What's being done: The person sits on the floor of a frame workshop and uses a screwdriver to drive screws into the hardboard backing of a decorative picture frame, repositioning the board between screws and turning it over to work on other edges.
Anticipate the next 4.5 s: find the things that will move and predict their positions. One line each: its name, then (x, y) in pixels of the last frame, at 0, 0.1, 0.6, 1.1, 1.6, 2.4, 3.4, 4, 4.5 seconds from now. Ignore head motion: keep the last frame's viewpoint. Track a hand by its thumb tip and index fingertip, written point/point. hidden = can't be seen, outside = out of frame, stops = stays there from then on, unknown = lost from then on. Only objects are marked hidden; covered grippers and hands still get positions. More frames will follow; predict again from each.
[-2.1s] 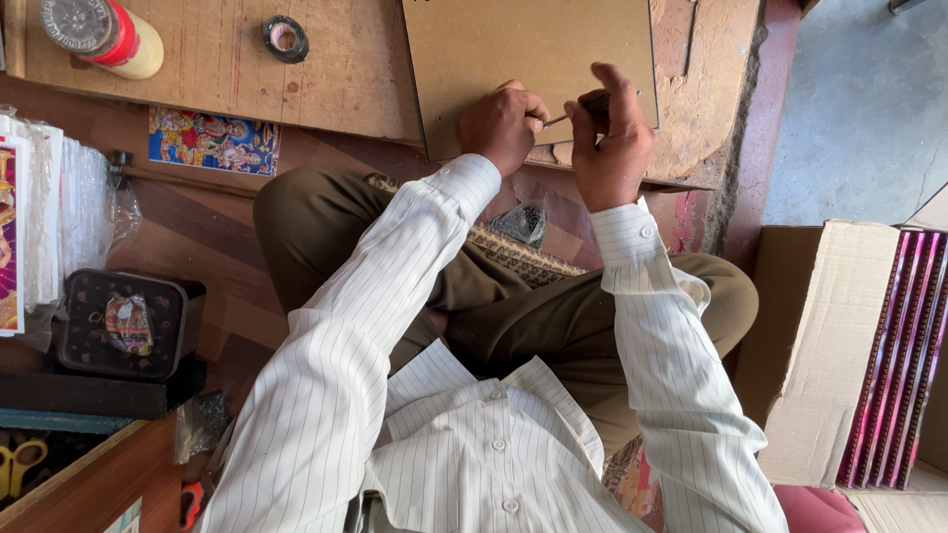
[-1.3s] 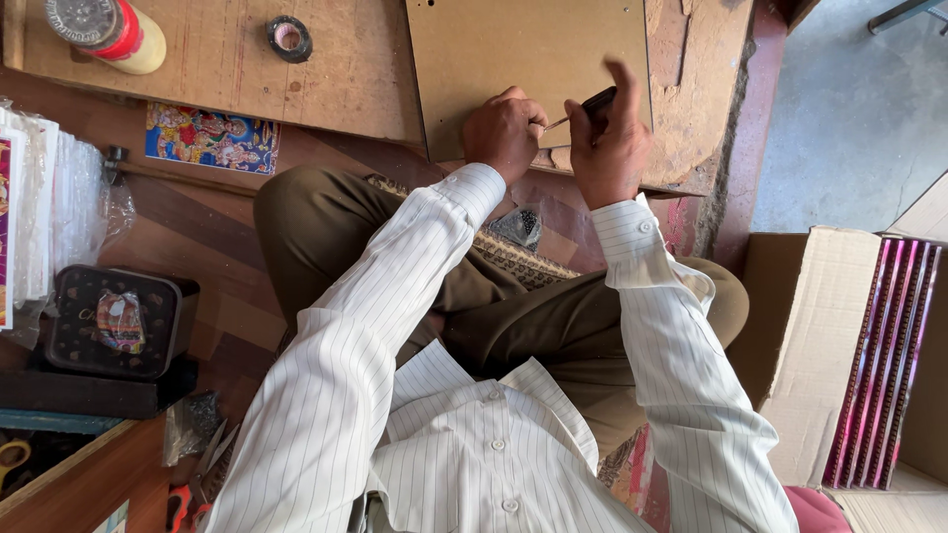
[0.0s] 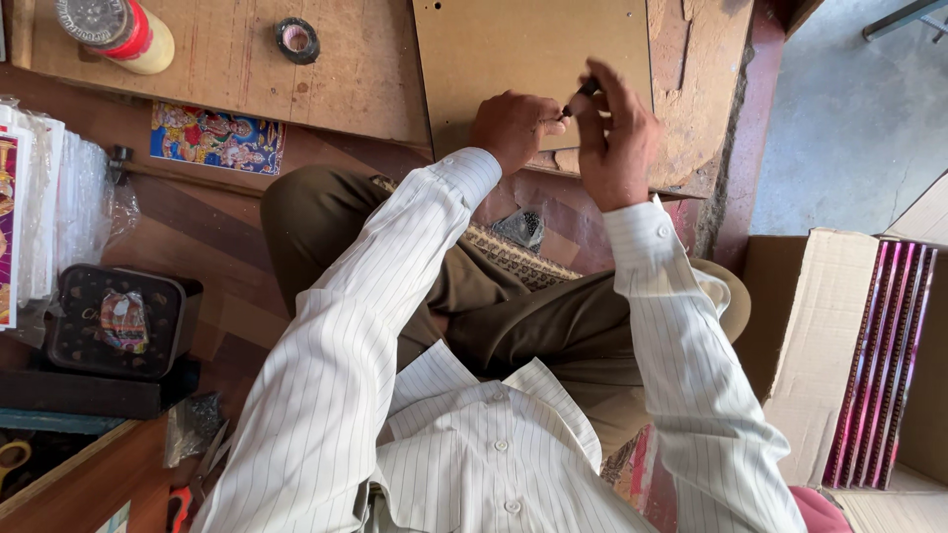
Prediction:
black-handled screwdriver: (582, 95) (581, 104) (584, 105) (579, 102) (571, 111) (582, 104) (572, 112) (568, 117) (570, 105)
right hand: (578, 98)/(590, 79) (581, 98)/(591, 84) (567, 98)/(592, 102) (581, 100)/(585, 80) (575, 103)/(577, 75) (570, 90)/(592, 96) (573, 110)/(572, 96) (574, 101)/(571, 88) (578, 96)/(578, 75)

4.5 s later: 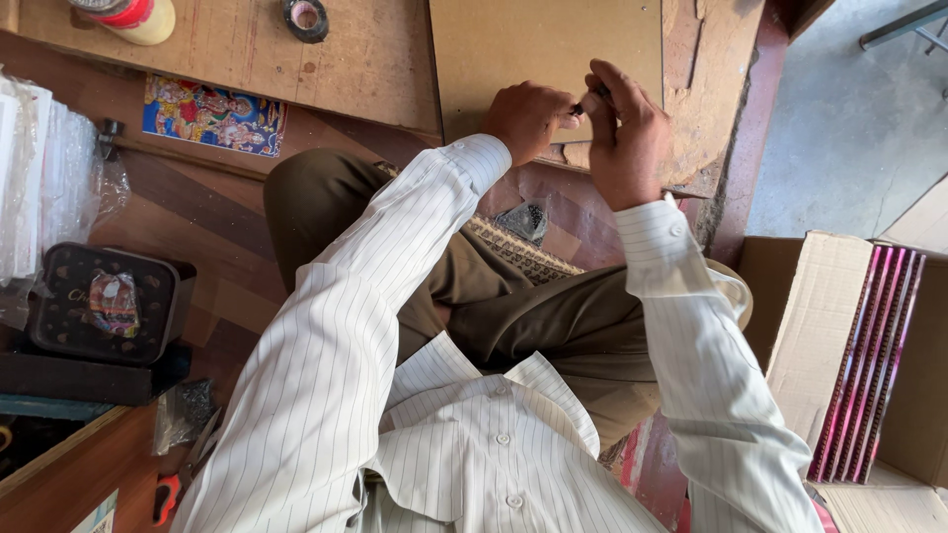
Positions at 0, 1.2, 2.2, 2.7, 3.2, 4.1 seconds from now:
picture frame with hardboard backing: (545, 38) (546, 43) (547, 43) (551, 58) (516, 56) (516, 44)
black-handled screwdriver: (587, 101) (598, 108) (616, 195) (646, 150) (581, 223) (582, 242)
left hand: (579, 120)/(564, 121) (577, 123)/(571, 121) (535, 86)/(541, 69) (505, 139)/(480, 121) (557, 152)/(547, 158) (573, 132)/(564, 142)
right hand: (595, 92)/(597, 71) (593, 99)/(610, 103) (644, 161)/(636, 160) (619, 146)/(627, 132) (578, 226)/(582, 225) (512, 215)/(521, 208)

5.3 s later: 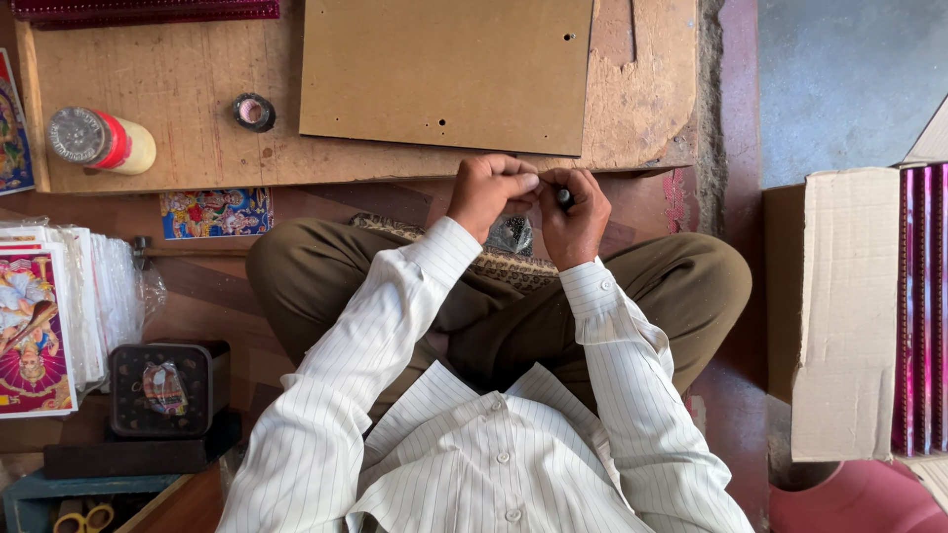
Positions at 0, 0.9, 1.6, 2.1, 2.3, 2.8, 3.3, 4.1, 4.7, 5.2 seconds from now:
picture frame with hardboard backing: (446, 62) (446, 70) (444, 73) (446, 75) (445, 79) (445, 89) stops
black-handled screwdriver: (563, 197) (589, 164) (590, 164) (613, 166) (644, 143) (592, 122) (582, 100) (579, 96) (579, 98) (575, 104)
left hand: (530, 177)/(535, 176) (538, 143)/(541, 136) (540, 133)/(542, 130) (544, 132)/(546, 126) (541, 132)/(547, 126) (540, 133)/(545, 131) (540, 136)/(548, 132) (561, 127)/(563, 116) stops
right hand: (544, 185)/(549, 178) (561, 147)/(567, 143) (561, 148)/(567, 142) (594, 146)/(611, 139) (629, 135)/(669, 103) (589, 119)/(602, 72) (574, 96)/(609, 46) (568, 95)/(596, 53) (581, 93)/(592, 60) (570, 90)/(578, 66)

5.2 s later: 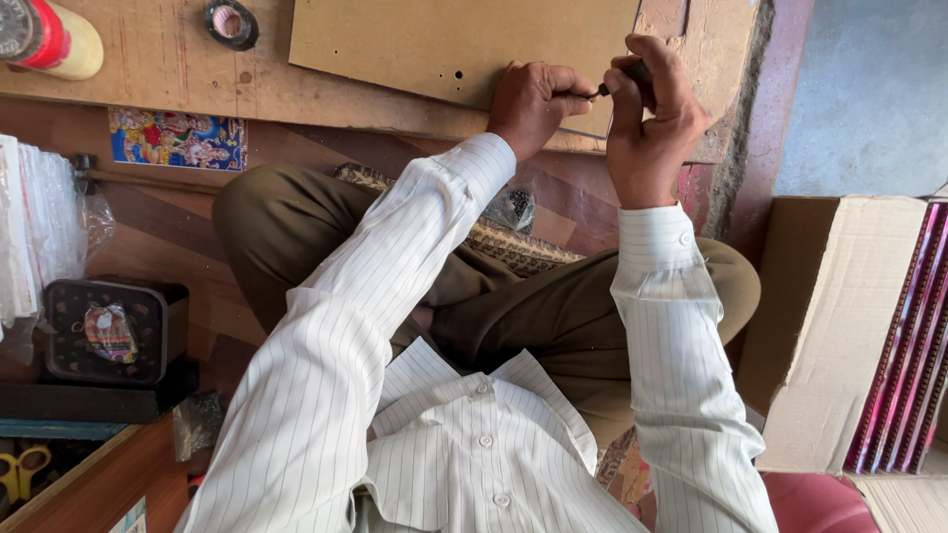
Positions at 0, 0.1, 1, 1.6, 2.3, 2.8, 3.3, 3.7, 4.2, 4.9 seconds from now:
black-handled screwdriver: (619, 80) (628, 80) (612, 62) (607, 68) (609, 74) (615, 73) (615, 76) (605, 72) (606, 74) (617, 78)
right hand: (616, 62)/(633, 35) (603, 62)/(631, 59) (599, 71)/(632, 24) (621, 68)/(619, 26) (619, 71)/(631, 26) (599, 65)/(627, 49) (599, 66)/(624, 70) (602, 66)/(614, 41) (604, 69)/(613, 56) (606, 67)/(622, 62)

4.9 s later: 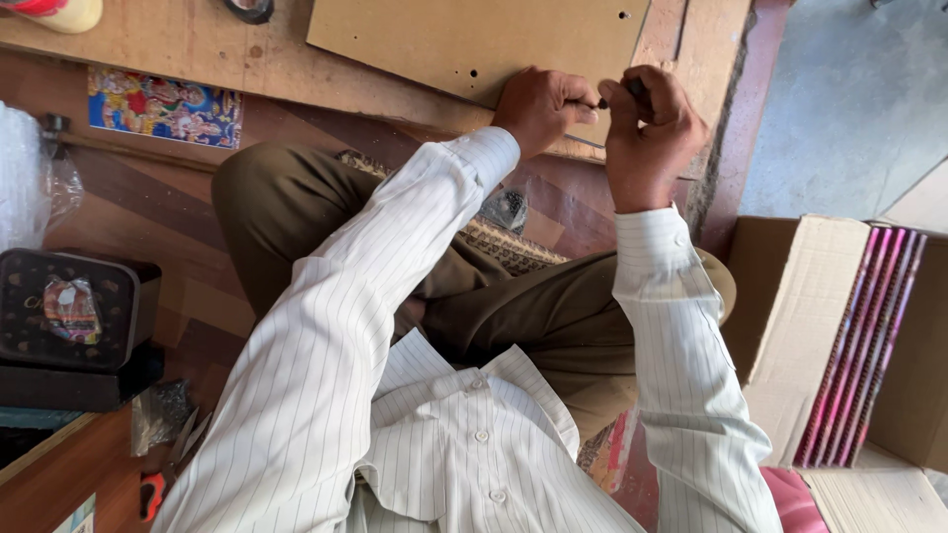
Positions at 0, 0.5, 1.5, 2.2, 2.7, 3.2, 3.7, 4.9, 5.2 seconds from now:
picture frame with hardboard backing: (480, 41) (480, 39) (479, 40) (479, 38) (479, 38) (480, 41) (479, 47) (481, 30) (511, 16)
black-handled screwdriver: (624, 92) (623, 91) (612, 89) (618, 93) (608, 84) (614, 84) (613, 96) (627, 173) (646, 178)
left hand: (593, 116)/(591, 110) (595, 114)/(592, 109) (590, 112)/(589, 104) (594, 116)/(590, 105) (590, 112)/(587, 103) (591, 114)/(590, 105) (595, 115)/(592, 108) (556, 118)/(573, 116) (609, 112)/(616, 109)
right hand: (614, 80)/(630, 77) (623, 83)/(629, 81) (614, 75)/(616, 38) (603, 83)/(618, 85) (614, 92)/(628, 39) (610, 88)/(619, 71) (626, 89)/(625, 61) (650, 135)/(644, 122) (660, 127)/(661, 119)

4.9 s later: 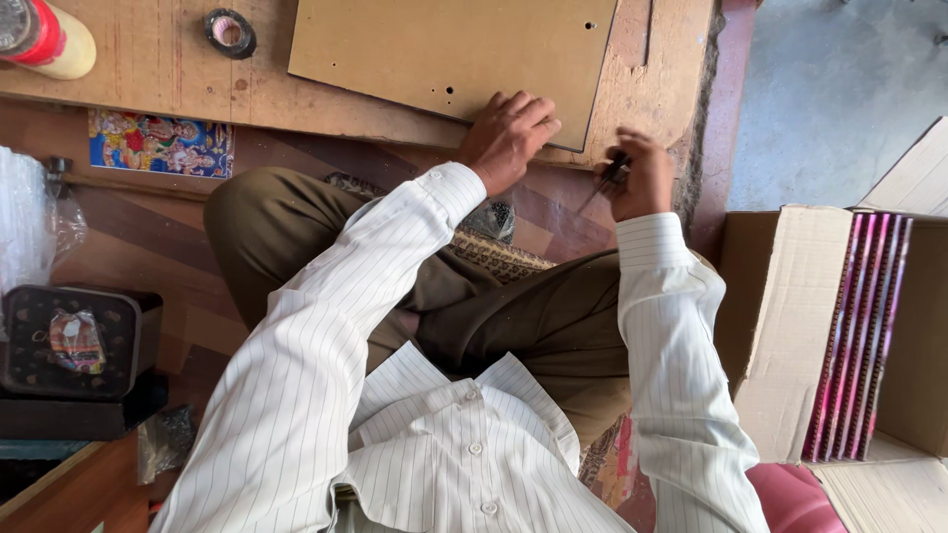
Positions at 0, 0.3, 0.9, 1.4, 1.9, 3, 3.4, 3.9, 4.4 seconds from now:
picture frame with hardboard backing: (455, 50) (483, 35) (499, 44) (496, 33) stops
black-handled screwdriver: (609, 176) (628, 180) hidden hidden hidden (515, 216) (510, 207) (521, 199) (514, 201)
left hand: (534, 128)/(551, 125) (585, 119)/(591, 115) (459, 131)/(480, 111) (474, 142)/(479, 124) (478, 182)/(478, 174) (490, 194)/(493, 182) (482, 181)/(486, 175) (475, 99)/(478, 98) (478, 107)/(483, 101)
right hand: (628, 138)/(621, 126) (637, 130)/(638, 122) (497, 225)/(499, 225) (501, 222)/(502, 216) (493, 214)/(504, 215) (495, 187)/(492, 190) (498, 179)/(494, 189) (540, 160)/(513, 160) (528, 162)/(504, 159)

